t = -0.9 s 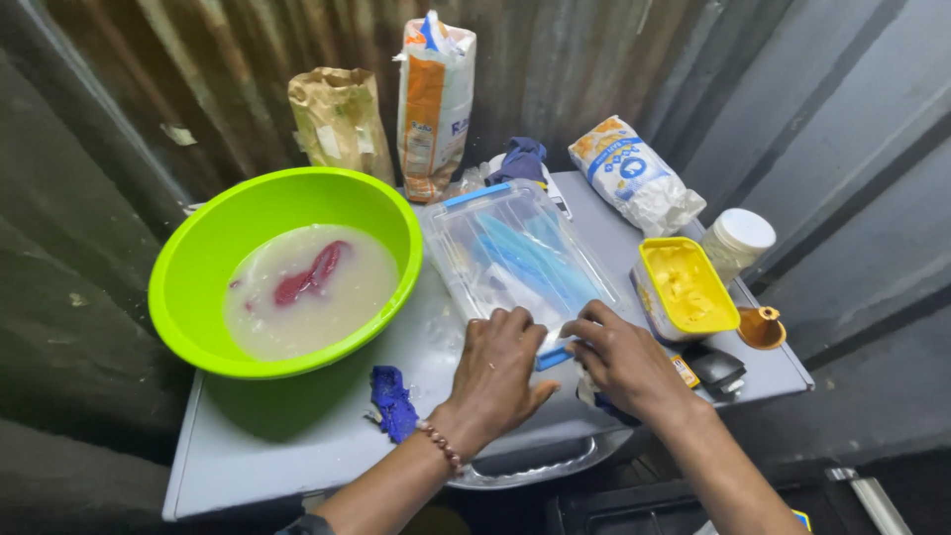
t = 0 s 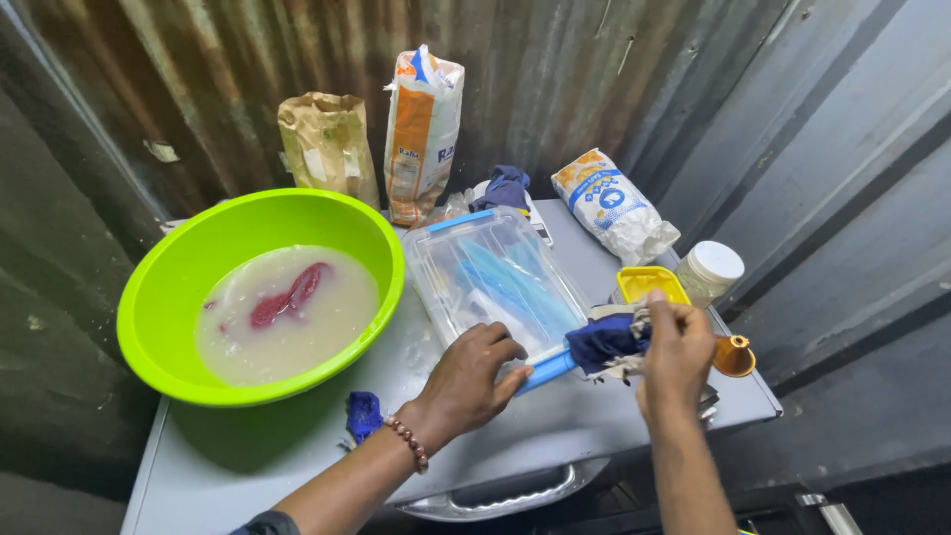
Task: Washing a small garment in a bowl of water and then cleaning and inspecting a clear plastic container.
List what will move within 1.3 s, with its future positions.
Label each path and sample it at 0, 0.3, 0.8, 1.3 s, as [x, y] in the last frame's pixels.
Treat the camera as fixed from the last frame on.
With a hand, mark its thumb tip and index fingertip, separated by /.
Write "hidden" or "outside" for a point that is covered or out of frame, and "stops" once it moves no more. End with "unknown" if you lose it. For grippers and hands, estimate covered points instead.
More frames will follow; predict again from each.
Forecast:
dark blue frayed cloth: [612, 342] [560, 363] [593, 305] [598, 395]
clear plastic container with blue clips: [498, 293] [504, 281] [506, 277] [517, 286]
left hand: [530, 371]/[521, 361] [509, 352]/[529, 336] [519, 347]/[528, 340] [527, 348]/[533, 340]
right hand: [658, 292]/[657, 312] [523, 395]/[519, 356] [589, 315]/[588, 302] [620, 367]/[610, 359]

